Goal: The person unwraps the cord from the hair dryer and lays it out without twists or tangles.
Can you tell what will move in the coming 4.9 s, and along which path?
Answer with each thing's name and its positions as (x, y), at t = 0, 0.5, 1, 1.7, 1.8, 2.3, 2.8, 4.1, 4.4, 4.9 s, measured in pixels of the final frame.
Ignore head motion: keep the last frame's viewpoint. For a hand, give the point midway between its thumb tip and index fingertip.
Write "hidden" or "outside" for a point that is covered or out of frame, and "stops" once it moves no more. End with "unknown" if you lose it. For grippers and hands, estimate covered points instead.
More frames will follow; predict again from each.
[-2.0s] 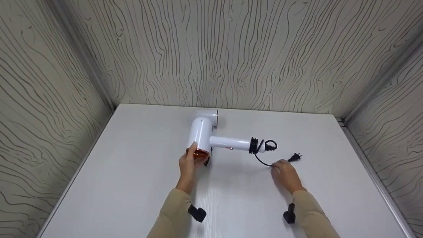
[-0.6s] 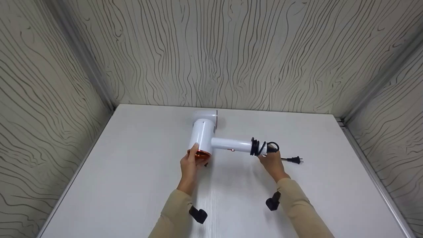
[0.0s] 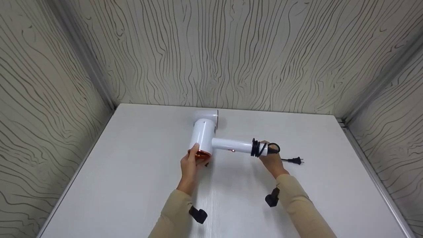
white hair dryer: (215, 142) (215, 143) (214, 143) (212, 144) (212, 144) (209, 143) (207, 141) stops
black power cord with plug: hidden (262, 147) (262, 143) (264, 144) (264, 144) (264, 145) (263, 152) (259, 158) stops
left hand: (203, 152) (202, 153) (202, 154) (201, 155) (200, 154) (196, 153) (195, 152) stops

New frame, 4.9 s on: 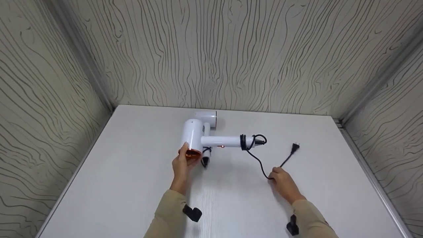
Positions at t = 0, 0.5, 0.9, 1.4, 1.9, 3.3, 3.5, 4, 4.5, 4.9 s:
black power cord with plug: (256, 158) (261, 156) (262, 156) (260, 156) (259, 158) (257, 153) (258, 153) (258, 153) (258, 151) (258, 146)
right hand: (275, 184) (279, 180) (282, 179) (280, 178) (279, 178) (260, 161) (258, 160) (260, 159) (262, 155) (265, 153)

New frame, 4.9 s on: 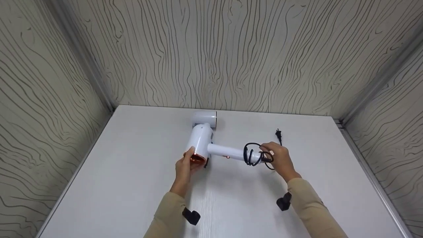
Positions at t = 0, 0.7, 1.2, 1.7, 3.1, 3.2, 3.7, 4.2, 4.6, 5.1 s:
white hair dryer: (211, 148) (210, 149) (208, 148) (204, 147) (199, 139) (200, 139) (201, 141) stops
black power cord with plug: (259, 147) (260, 143) (261, 145) (261, 147) (259, 162) (260, 164) (262, 168) (262, 167) stops
left hand: (199, 156) (199, 157) (196, 157) (193, 157) (187, 150) (188, 150) (188, 151) (189, 152) stops
right hand: (265, 154) (269, 152) (270, 153) (269, 155) (272, 171) (273, 172) stops

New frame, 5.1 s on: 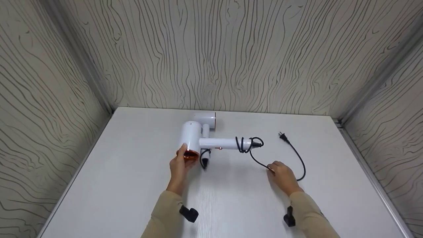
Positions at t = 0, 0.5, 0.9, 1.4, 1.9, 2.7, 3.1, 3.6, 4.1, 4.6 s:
black power cord with plug: (261, 164) (261, 164) (260, 162) (256, 160) (254, 158) (254, 155) (254, 157) (259, 159) (263, 160) (266, 161)
right hand: (273, 175) (272, 173) (267, 168) (261, 162) (257, 159) (254, 157) (257, 155) (258, 151) (260, 149) (263, 150)

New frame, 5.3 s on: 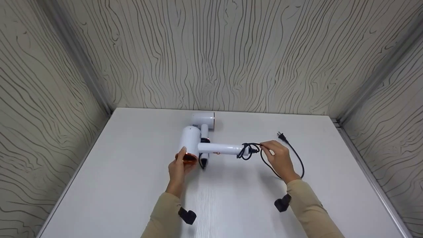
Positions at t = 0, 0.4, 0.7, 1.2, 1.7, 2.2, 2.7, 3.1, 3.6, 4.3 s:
black power cord with plug: (264, 161) (264, 160) (263, 162) (262, 156) (267, 163) (272, 170) (274, 173) (274, 173) (275, 174) (271, 172)
right hand: (265, 152) (266, 153) (264, 155) (263, 160) (267, 167) (269, 173) (271, 176) (271, 176) (270, 176) (263, 170)

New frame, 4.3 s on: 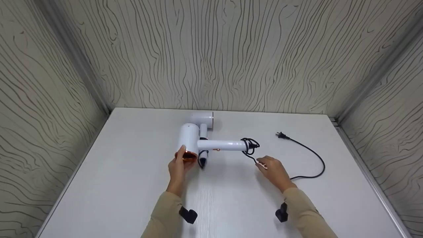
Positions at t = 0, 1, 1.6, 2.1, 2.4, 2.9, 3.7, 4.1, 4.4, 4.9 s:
black power cord with plug: (270, 171) (268, 168) (271, 169) (272, 171) (274, 174) (274, 173) (273, 168) (274, 166) (274, 164) (274, 158)
right hand: (262, 169) (256, 163) (261, 163) (261, 161) (260, 158) (263, 153) (265, 152) (266, 151) (268, 153) (269, 159)

